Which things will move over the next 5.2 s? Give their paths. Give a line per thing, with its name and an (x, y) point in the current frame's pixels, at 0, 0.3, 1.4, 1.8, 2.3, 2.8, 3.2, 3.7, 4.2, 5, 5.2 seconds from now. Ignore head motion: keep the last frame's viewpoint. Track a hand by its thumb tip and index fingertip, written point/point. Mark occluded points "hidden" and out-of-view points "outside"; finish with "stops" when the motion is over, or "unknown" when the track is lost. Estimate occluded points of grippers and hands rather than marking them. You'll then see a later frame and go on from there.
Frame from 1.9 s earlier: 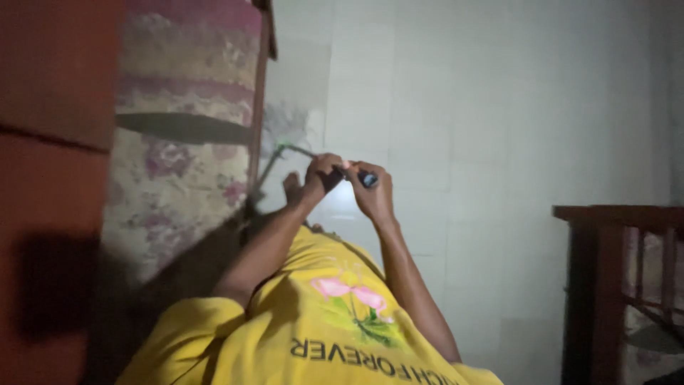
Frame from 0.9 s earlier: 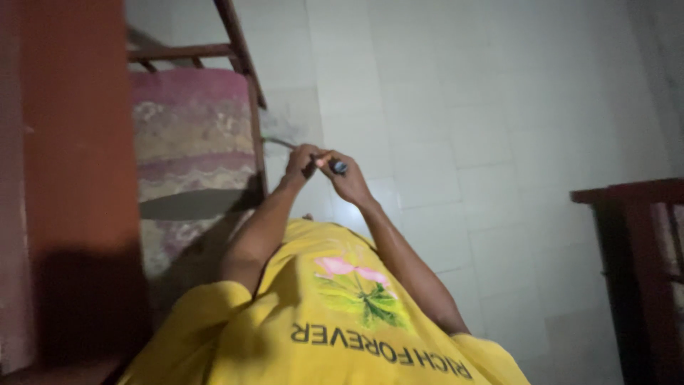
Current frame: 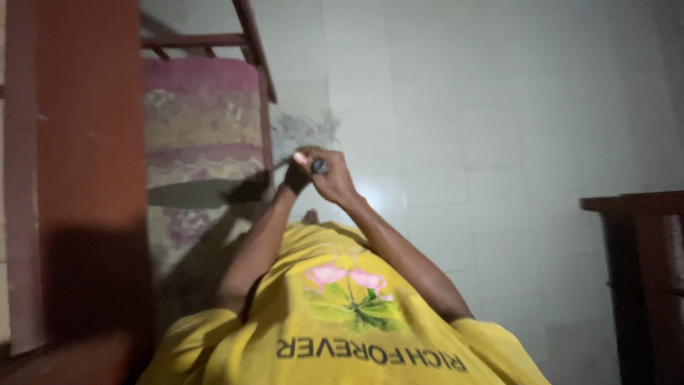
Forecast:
grey string mop with a black handle: (299, 141) (300, 129) (290, 147) (306, 150) (300, 148) (278, 134) (298, 157) (295, 136) (297, 137) (307, 163) (307, 157)
left hand: (321, 161)/(321, 153) (319, 163)/(317, 159) (325, 143)/(321, 147) (329, 150)/(334, 158) (342, 172)/(340, 164) (322, 184)/(320, 173) (337, 208)/(323, 183) (312, 214)/(307, 196) (331, 185)/(329, 190) (341, 143)/(340, 150) (338, 146)/(340, 155)
right hand: (297, 157)/(305, 165) (296, 169)/(310, 178) (310, 132)/(312, 149) (308, 142)/(327, 162) (336, 158)/(344, 174) (314, 186)/(320, 194) (339, 168)/(334, 180) (327, 197)/(324, 194) (329, 190)/(331, 184) (328, 128)/(339, 149) (328, 132)/(340, 151)

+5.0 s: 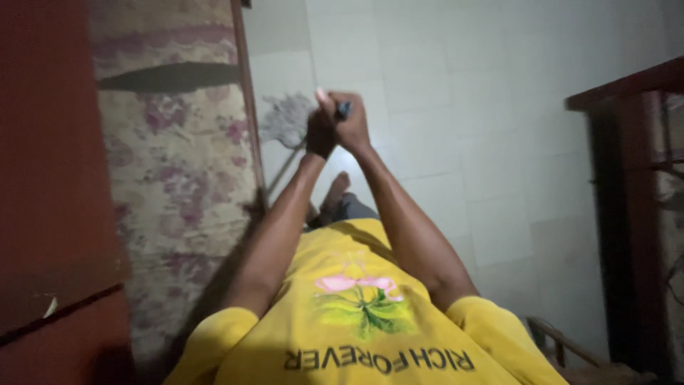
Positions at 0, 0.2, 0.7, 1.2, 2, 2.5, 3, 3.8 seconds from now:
grey string mop with a black handle: (298, 132) (298, 125) (294, 116) (279, 101) (291, 138) (288, 120) (319, 131) (340, 122)
left hand: (335, 103)/(335, 109) (333, 108)/(336, 117) (331, 141)/(330, 137) (329, 152)/(324, 155) (339, 177)/(335, 177) (332, 186)/(338, 185) (351, 189)/(358, 193) (370, 192)/(369, 182)
right hand: (318, 94)/(334, 117) (319, 98)/(335, 119) (316, 135)/(312, 139) (308, 158)/(308, 159) (335, 178)/(338, 182) (329, 197)/(331, 191) (350, 196)/(349, 196) (365, 185)/(367, 180)

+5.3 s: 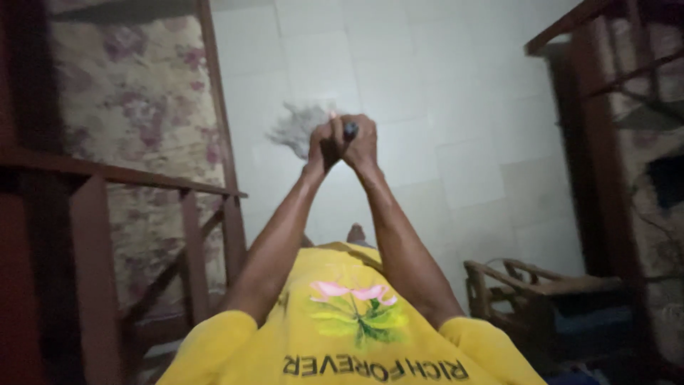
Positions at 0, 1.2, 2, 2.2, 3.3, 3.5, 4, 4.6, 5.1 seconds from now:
grey string mop with a black handle: (308, 133) (288, 160) (260, 130) (257, 150) (298, 137) (287, 160) (300, 191) (272, 165) (280, 204)
left hand: (346, 123)/(345, 127) (314, 147)/(325, 154) (295, 149)/(296, 140) (302, 141)/(308, 145) (338, 144)/(345, 139) (342, 140)/(346, 145) (342, 146)/(347, 152) (324, 166)/(329, 170) (309, 178)/(309, 178)
right hand: (332, 114)/(339, 129) (301, 152)/(314, 171) (278, 158)/(296, 171) (291, 146)/(301, 162) (322, 148)/(325, 157) (329, 139)/(342, 160) (324, 134)/(338, 159) (310, 176)/(325, 187) (283, 202)/(298, 209)

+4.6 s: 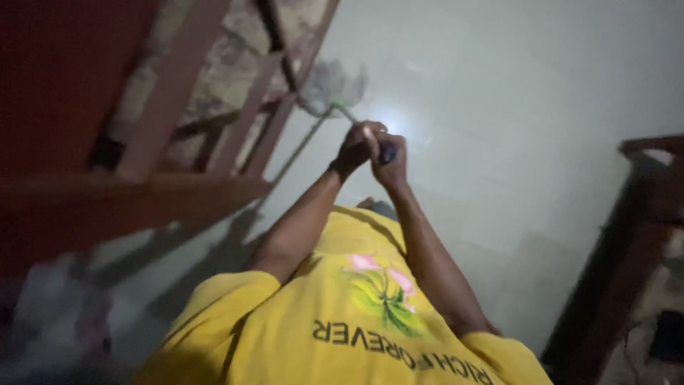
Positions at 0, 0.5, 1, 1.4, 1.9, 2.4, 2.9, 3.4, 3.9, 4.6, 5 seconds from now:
grey string mop with a black handle: (337, 105) (322, 147) (332, 144) (343, 117) (346, 79) (355, 94) (360, 64) (363, 92) (359, 110) (374, 87) (375, 102)
left hand: (382, 131)/(381, 139) (356, 140)/(355, 142) (371, 148)/(371, 143) (383, 131)/(379, 133) (371, 127)/(373, 123) (381, 96)/(382, 117) (374, 115)/(378, 109) (392, 95)/(388, 117) (401, 91)/(401, 122) (382, 100)/(390, 109) (409, 93)/(406, 114)
right hand: (367, 132)/(374, 150) (333, 141)/(341, 155) (347, 149)/(353, 156) (359, 127)/(359, 130) (350, 118)/(357, 133) (379, 75)/(372, 101) (355, 98)/(355, 104) (386, 81)/(387, 105) (401, 82)/(403, 111) (384, 88)/(380, 108) (411, 78)/(410, 107)

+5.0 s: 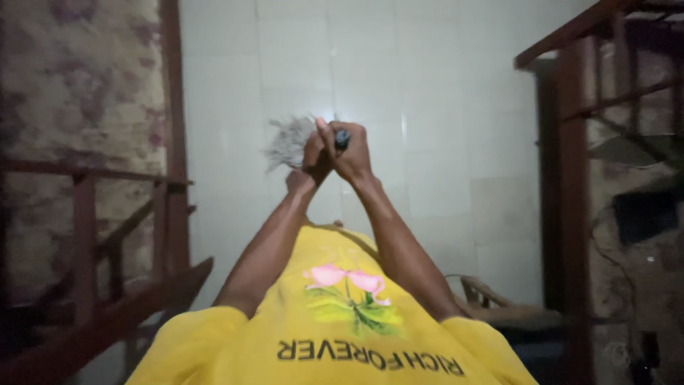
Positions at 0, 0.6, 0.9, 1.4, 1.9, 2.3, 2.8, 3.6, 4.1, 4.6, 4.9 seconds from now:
grey string mop with a black handle: (299, 148) (279, 107) (276, 130) (285, 148) (312, 110) (302, 142) (304, 167) (309, 93) (305, 159) (302, 149) (298, 74)
left hand: (329, 123)/(336, 140) (326, 131)/(323, 131) (318, 120)/(319, 126) (315, 125)/(312, 125) (325, 125)/(331, 130) (334, 122)/(338, 132) (343, 129)/(338, 141) (342, 129)/(337, 132) (356, 136)/(355, 136) (352, 132)/(348, 133) (342, 130)/(342, 119)
right hand: (320, 121)/(331, 144) (305, 120)/(308, 136) (290, 105)/(306, 134) (278, 101)/(296, 130) (306, 120)/(315, 133) (320, 114)/(334, 137) (323, 112)/(340, 139) (320, 140)/(336, 154) (325, 111)/(337, 134) (331, 116)/(337, 137) (323, 131)/(334, 144)

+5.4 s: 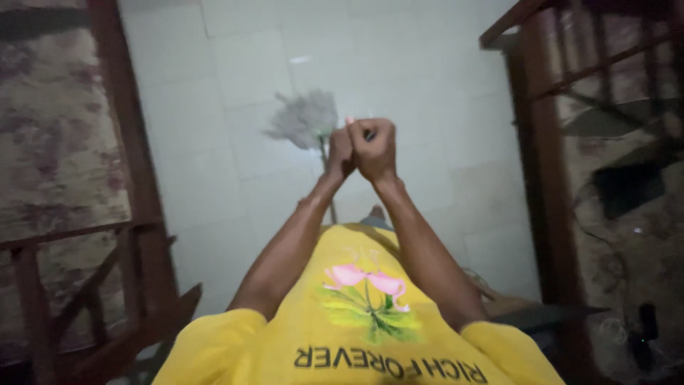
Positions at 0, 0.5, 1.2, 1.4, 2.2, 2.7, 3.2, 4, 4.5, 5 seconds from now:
grey string mop with a black handle: (321, 134) (328, 162) (311, 130) (310, 146) (311, 117) (309, 109) (309, 109) (321, 100) (325, 110) (320, 110)
left hand: (367, 133)/(367, 130) (378, 134)/(376, 130) (371, 135)/(366, 136) (371, 138)/(367, 137) (357, 133)/(350, 140) (348, 138)/(346, 137) (349, 139)/(344, 135) (353, 137)/(348, 135) (352, 134)/(349, 131) (342, 121)/(342, 127)
right hand: (350, 117)/(362, 141) (351, 115)/(367, 141) (353, 127)/(364, 140) (363, 121)/(369, 128) (331, 141)/(333, 149) (324, 130)/(325, 132) (326, 128)/(328, 132) (328, 125)/(330, 130) (329, 117)/(341, 130) (327, 116)/(339, 129)

